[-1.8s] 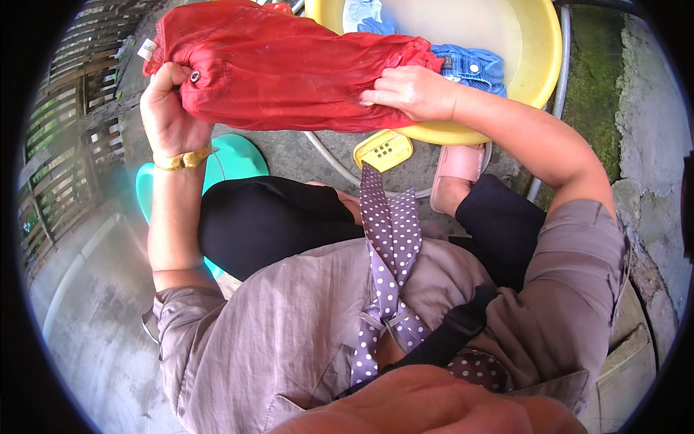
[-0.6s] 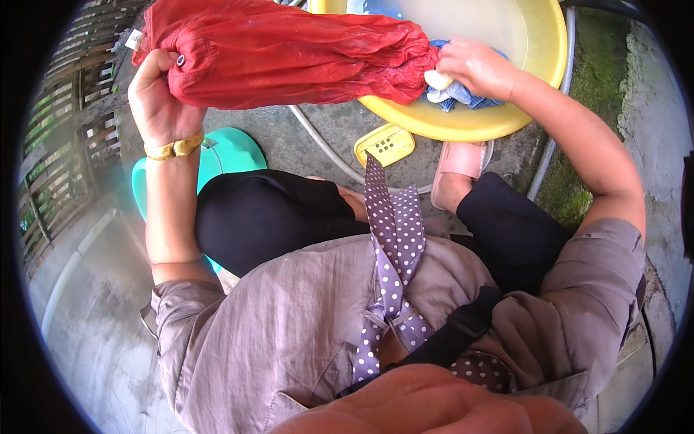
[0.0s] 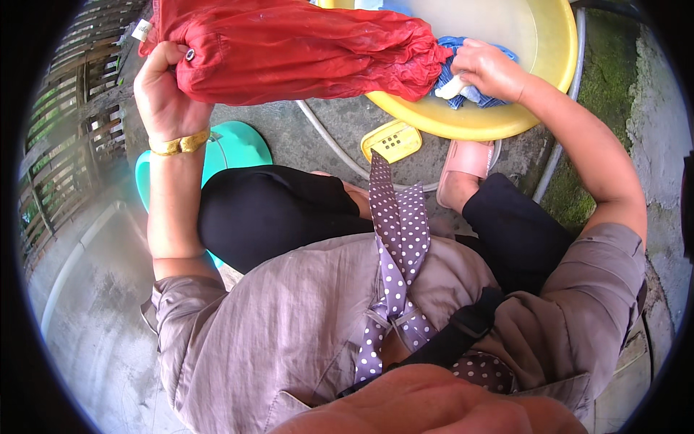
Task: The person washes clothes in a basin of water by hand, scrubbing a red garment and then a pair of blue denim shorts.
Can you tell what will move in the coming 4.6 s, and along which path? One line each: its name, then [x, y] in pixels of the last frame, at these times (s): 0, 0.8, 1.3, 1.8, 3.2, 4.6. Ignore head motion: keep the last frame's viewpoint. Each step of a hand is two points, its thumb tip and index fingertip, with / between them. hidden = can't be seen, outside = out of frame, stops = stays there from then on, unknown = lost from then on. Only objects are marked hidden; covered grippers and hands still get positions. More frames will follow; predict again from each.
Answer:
red garment: [298, 52] outside [386, 36] [398, 16] [428, 47] [400, 36]
cream soap bar: [452, 88] [567, 79] stops

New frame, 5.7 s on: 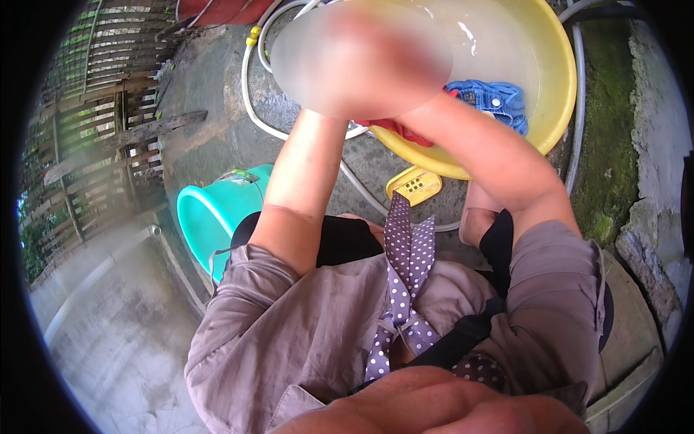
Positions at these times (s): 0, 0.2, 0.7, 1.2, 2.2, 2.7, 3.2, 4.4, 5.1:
red garment: [396, 126] [432, 98] [415, 126] [414, 81] [434, 105] [437, 86] [421, 66] [433, 108] [420, 73]
left hand: outside/[364, 1] [359, 7]/[374, 6] [344, 17]/[359, 11] [390, 2]/[395, 12] [399, 1]/[412, 4] [408, 6]/[422, 6] outside [390, 5]/[402, 7] outside
right hand: [335, 41]/[334, 32] [366, 15]/[369, 16] [332, 56]/[338, 54] outside [383, 27]/[394, 27] [413, 5]/[406, 10] [452, 29]/[433, 9] [385, 28]/[389, 24] [427, 37]/[418, 24]

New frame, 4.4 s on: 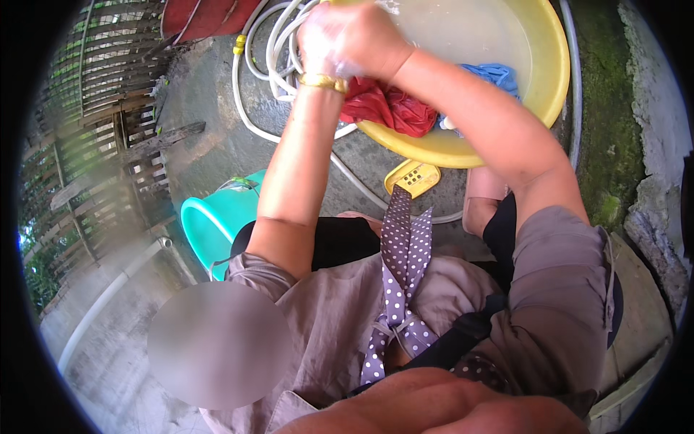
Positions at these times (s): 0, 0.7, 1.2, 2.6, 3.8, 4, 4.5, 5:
red garment: [388, 106] [365, 72] [343, 72] [344, 76] [386, 101] [374, 117] [375, 110] [342, 77]
left hand: [330, 4]/[344, 4] [303, 4]/outside [257, 10]/outside [270, 16]/outside [333, 20]/[333, 21] [318, 24]/[329, 21] [328, 19]/[332, 15] outside
right hand: [316, 33]/[321, 27] [371, 31]/[362, 18] [341, 35]/[350, 28] [352, 8]/[350, 18] [312, 34]/[314, 27] [307, 46]/[313, 44] [318, 38]/[322, 35] outside

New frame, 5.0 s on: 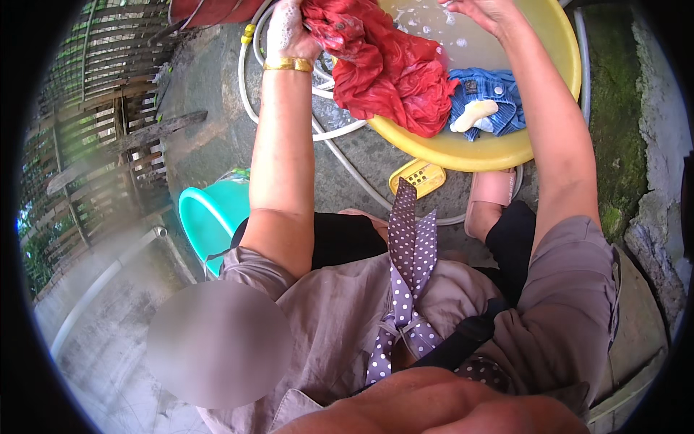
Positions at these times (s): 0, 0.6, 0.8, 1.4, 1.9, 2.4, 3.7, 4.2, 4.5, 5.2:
red garment: [385, 69] [400, 65] [401, 109] [414, 85] [397, 63] [394, 67] [387, 68] [391, 109] [424, 74] [419, 79]
left hand: outside outside outside [380, 4]/[390, 2] outside outside [367, 2]/outside [333, 0]/outside [351, 17]/[364, 15] outside
right hand: outside outside [335, 21]/[345, 18] outside/[386, 5] outside outside outside [329, 39]/[335, 36] [336, 38]/[348, 38] outside

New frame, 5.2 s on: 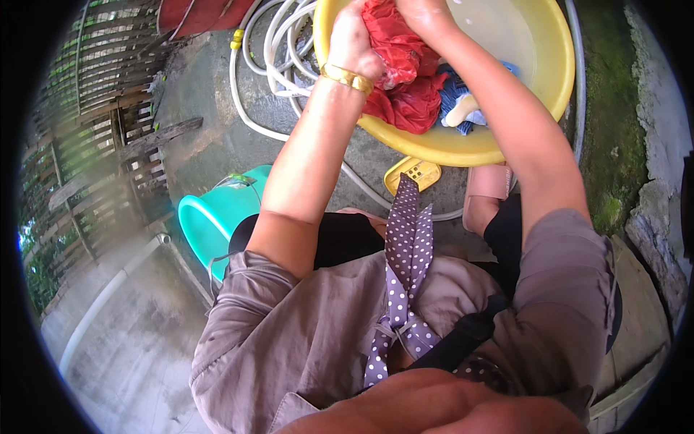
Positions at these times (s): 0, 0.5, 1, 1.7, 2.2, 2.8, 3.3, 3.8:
red garment: [403, 69] [387, 62] [389, 104] [415, 61] [386, 58] [416, 83] [394, 63] [421, 38]
left hand: outside outside [325, 10]/[345, 4] outside [350, 1]/[375, 11] outside outside [387, 29]/[387, 21]
right hand: outside outside [323, 34]/[330, 37] outside outside outside outside outside

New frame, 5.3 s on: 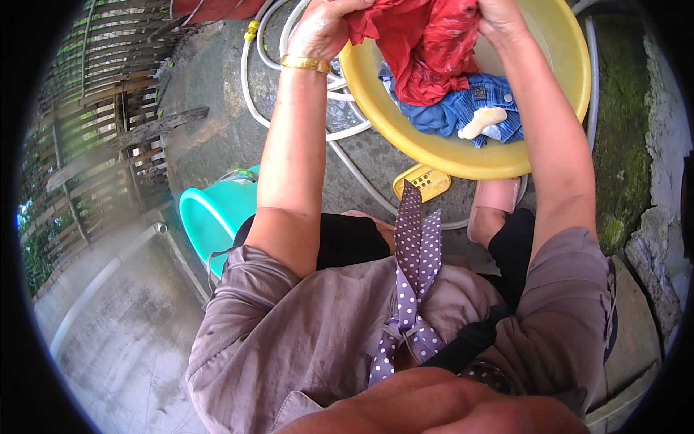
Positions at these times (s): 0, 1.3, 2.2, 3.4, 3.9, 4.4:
red garment: [423, 43] [403, 49] [255, 74] [279, 46] [258, 67] [297, 73]
left hand: outside outside [251, 36]/[257, 46] [219, 47]/[247, 27] [231, 86]/[238, 68] [268, 62]/[284, 56]
right hand: outside outside [241, 88]/[243, 77] outside [257, 28]/[253, 2] [262, 61]/[265, 52]

